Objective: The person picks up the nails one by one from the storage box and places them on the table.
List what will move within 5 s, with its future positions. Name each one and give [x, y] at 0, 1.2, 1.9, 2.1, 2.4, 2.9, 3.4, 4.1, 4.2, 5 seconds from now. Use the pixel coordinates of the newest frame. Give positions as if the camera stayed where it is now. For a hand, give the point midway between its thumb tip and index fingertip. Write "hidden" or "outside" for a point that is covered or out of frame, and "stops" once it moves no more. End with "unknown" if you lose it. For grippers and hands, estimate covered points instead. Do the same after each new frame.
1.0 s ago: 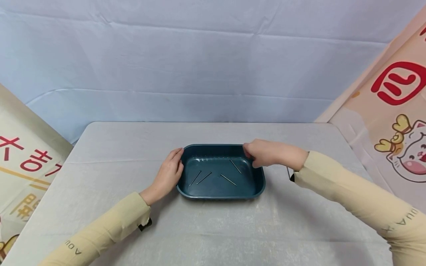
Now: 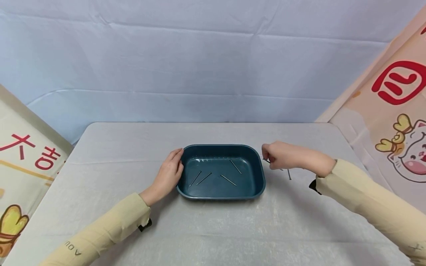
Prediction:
long metal nail: [272, 164] [283, 174] [282, 184] [282, 187] [282, 187] [282, 187] [282, 187] hidden hidden hidden
right hand: [274, 163] [286, 173] [284, 181] [283, 183] [283, 184] [281, 178] [271, 162] [258, 156] stops

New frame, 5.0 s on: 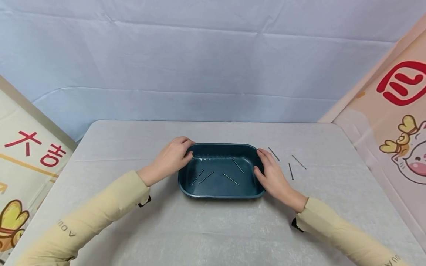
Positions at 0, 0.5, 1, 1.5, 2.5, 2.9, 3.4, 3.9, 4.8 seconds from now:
left hand: [198, 148] [203, 154] [208, 154] [216, 153] [238, 150] [244, 149] [247, 152] [249, 159] [247, 166]

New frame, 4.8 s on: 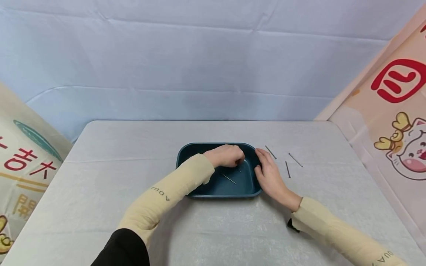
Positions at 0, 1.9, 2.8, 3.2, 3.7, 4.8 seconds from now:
long metal nail: [238, 168] [240, 164] [239, 159] [233, 156] [226, 151] [204, 139]
left hand: [243, 164] [241, 165] [240, 161] [234, 156] [227, 150] [209, 141]

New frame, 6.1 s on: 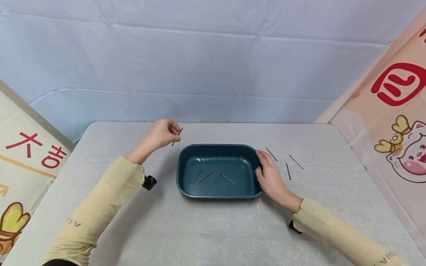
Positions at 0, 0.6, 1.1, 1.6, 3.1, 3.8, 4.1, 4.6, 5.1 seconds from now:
long metal nail: [178, 137] [169, 139] [166, 142] [162, 147] [162, 153] stops
left hand: [184, 135] [176, 137] [172, 142] [169, 146] [168, 153] [173, 145] [177, 143] [183, 142] [189, 140]

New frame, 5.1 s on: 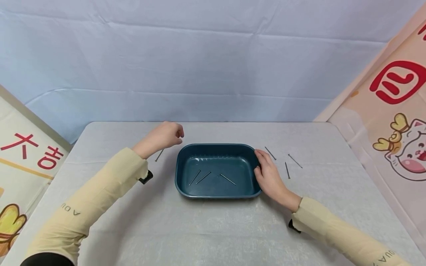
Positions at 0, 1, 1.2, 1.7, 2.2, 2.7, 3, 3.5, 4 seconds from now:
left hand: [187, 140] [206, 141] [211, 142] [218, 147] [221, 153] [226, 160] [230, 162] [237, 168] [237, 174]

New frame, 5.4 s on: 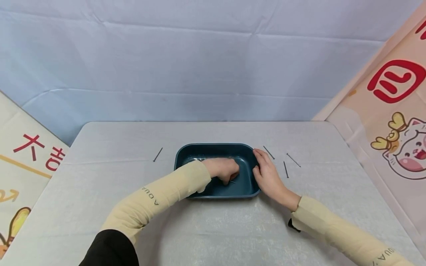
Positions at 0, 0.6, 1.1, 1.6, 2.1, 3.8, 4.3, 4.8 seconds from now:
long metal nail: [231, 181] [233, 177] [234, 171] [233, 167] [234, 167] [221, 156] [217, 154] [215, 147]
left hand: [233, 181] [235, 177] [236, 172] [236, 168] [236, 167] [221, 157] [218, 156] [216, 152]

